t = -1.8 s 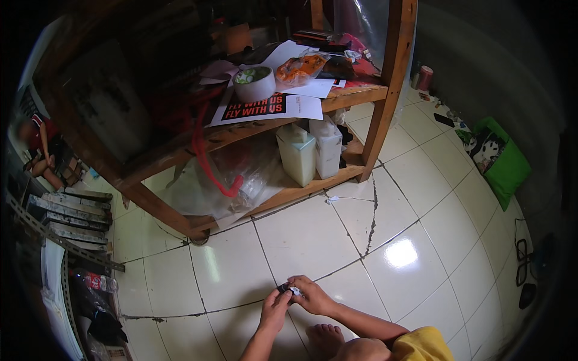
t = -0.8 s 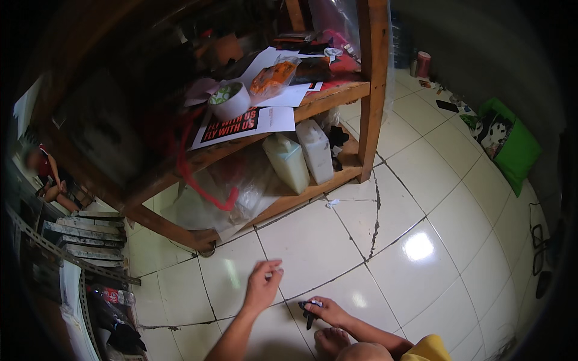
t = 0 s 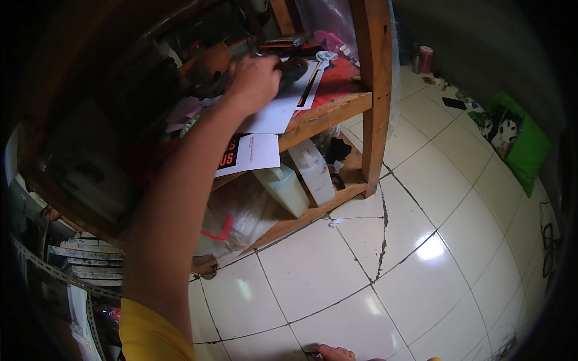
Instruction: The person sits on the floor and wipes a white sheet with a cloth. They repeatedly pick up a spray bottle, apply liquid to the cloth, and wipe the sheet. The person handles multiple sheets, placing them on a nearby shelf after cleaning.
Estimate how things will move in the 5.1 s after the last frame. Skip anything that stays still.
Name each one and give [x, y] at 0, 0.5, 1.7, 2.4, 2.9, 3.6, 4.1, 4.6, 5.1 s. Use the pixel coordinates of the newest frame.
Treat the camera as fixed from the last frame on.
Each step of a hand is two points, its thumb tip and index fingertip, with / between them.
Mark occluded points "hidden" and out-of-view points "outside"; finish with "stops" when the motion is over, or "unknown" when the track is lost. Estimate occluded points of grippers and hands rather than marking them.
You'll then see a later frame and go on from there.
black and white cloth: [316, 356] [315, 354] [317, 351] [318, 346] [331, 320] [287, 294] [293, 303] [275, 300] [269, 306]
translucent bottle with greenish top: [286, 190] [286, 190] [292, 188] [271, 196] [269, 270] [266, 322] [261, 328] [224, 326] [202, 321]
plastic bag with dark contents: [290, 69] [262, 66] [287, 92] stops
left hand: [276, 74]/[274, 66] [242, 62]/[246, 62] [303, 185]/[276, 161] [270, 190]/[246, 173] [260, 274]/[238, 253] [270, 326]/[255, 303] [276, 330]/[263, 311] [252, 329]/[244, 309] [240, 330]/[239, 311]
right hand: [317, 358]/[313, 349] [318, 356]/[312, 349] [319, 352]/[317, 342] [319, 349]/[317, 345] [328, 321]/[329, 316] [292, 295]/[288, 290] [292, 304]/[289, 298] [272, 301]/[272, 292] [261, 311]/[263, 300]

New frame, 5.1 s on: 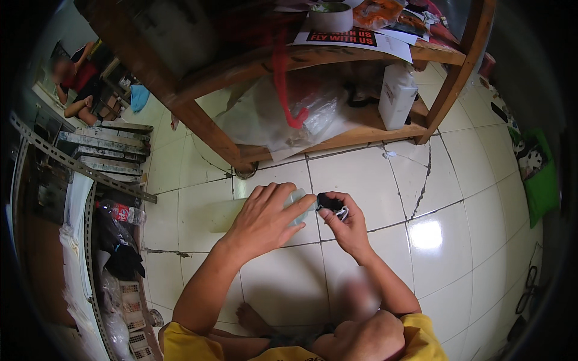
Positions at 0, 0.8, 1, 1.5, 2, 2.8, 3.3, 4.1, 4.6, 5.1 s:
black and white cloth: [331, 205] [339, 203] [337, 202] [334, 199] [335, 198] [335, 195] [346, 189] [372, 223] [352, 232] [290, 215]
translucent bottle with greenish top: [248, 212] [248, 195] [246, 183] [251, 165] [253, 162] [252, 160] [298, 176] [364, 95] [365, 103] [365, 103]
left hand: [297, 225]/[311, 197] [306, 217]/[326, 196] [307, 211]/[329, 192] [312, 193]/[328, 184] [314, 199]/[334, 180] [312, 197]/[332, 178] [322, 192]/[336, 170] [378, 91]/[360, 79] [309, 184]/[310, 152] [98, 214]/[93, 208]
right hand: [323, 209]/[325, 197] [332, 202]/[327, 193] [330, 201]/[325, 192] [325, 196]/[322, 189] [329, 195]/[326, 188] [331, 192]/[328, 186] [344, 188]/[341, 181] [375, 223]/[374, 216] [350, 232]/[347, 225] [283, 217]/[286, 210]

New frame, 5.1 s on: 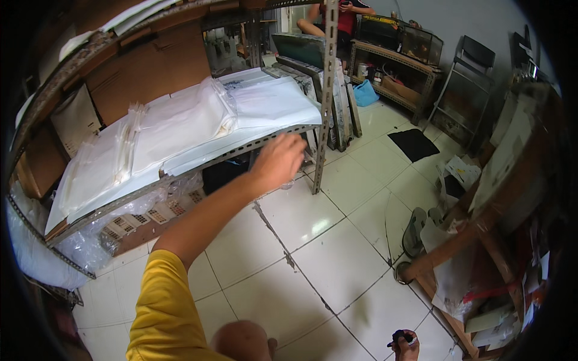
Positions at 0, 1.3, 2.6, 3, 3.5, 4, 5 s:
black and white cloth: [401, 338] [394, 318] [343, 335] [342, 327] [335, 324] [298, 296] [285, 292]
white plastic sheet: [266, 101] [292, 282] [279, 288] [277, 290] [261, 293] [265, 304] [266, 306]
left hand: [299, 157]/[303, 145] [267, 315]/[271, 310] [253, 321]/[240, 303] [249, 326]/[245, 310] [229, 303]/[227, 294] [292, 331]/[295, 314] [292, 335]/[298, 320]
right hand: [399, 336]/[400, 331] [391, 321]/[390, 315] [339, 338]/[338, 333] [339, 329]/[337, 322] [331, 326]/[329, 320] [296, 299]/[295, 290] [291, 294]/[282, 289]

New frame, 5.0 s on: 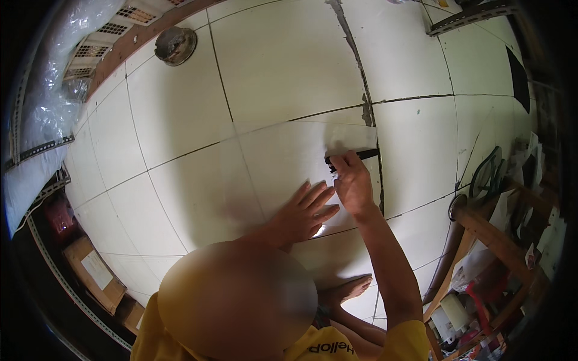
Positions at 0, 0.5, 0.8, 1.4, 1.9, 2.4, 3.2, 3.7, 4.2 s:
black and white cloth: [337, 162] [338, 161] [351, 133] [349, 147] [351, 147] [354, 141] [350, 157] [348, 160] [381, 126]
right hand: [344, 168]/[335, 156] [344, 169]/[335, 155] [355, 143]/[349, 130] [356, 154]/[344, 142] [357, 150]/[347, 140] [363, 152]/[353, 141] [359, 168]/[347, 155] [357, 165]/[346, 154] [378, 129]/[381, 122]

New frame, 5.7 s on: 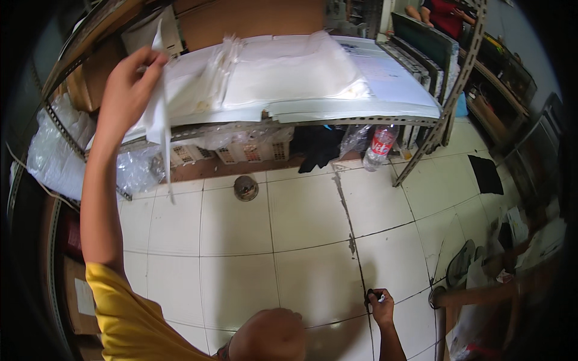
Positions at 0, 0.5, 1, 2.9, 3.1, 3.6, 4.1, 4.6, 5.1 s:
black and white cloth: [375, 296] [371, 309] [372, 306] hidden hidden [473, 315] [434, 343] [397, 356] outside
white plastic sheet: [159, 113] [310, 74] [323, 68] [338, 51] [338, 51] [338, 51] hidden hidden hidden
white plastic sheet with lettering: hidden hidden hidden outside outside [489, 90] [364, 282] [341, 300] [355, 307]
left hand: [158, 65]/[159, 63] [329, 45]/[328, 41] [333, 80]/[315, 58] outside outside [481, 192]/[487, 193] [328, 307]/[331, 307] [302, 313]/[305, 294] [317, 312]/[328, 292]
right hand: [369, 295]/[371, 294] [368, 308]/[370, 307] [368, 304]/[370, 303] [373, 332]/[371, 332] [374, 336]/[375, 334] [465, 315]/[470, 312] [428, 345]/[434, 340] [393, 358]/[398, 352] outside/[357, 359]

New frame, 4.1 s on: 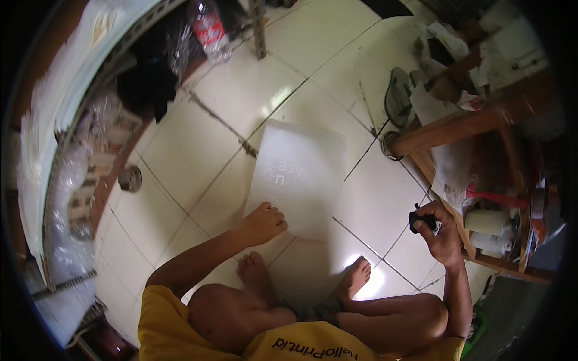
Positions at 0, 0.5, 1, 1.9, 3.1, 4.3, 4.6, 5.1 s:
black and white cloth: [422, 220] [388, 244] [351, 269] [306, 234] [290, 204] [282, 179] [293, 212] [295, 198]
white plastic sheet with lettering: [296, 179] [288, 211] [307, 209] [315, 208] stops
left hand: [278, 228]/[281, 227] [262, 249]/[249, 229] [275, 237]/[269, 212] [297, 261]/[301, 244] [303, 268]/[306, 249] stops
right hand: [415, 226]/[419, 217] [384, 248]/[386, 240] [349, 273]/[347, 266] [306, 235]/[305, 228] [297, 210]/[290, 199] [288, 185]/[283, 182] [297, 216]/[291, 214] [302, 206]/[292, 201]

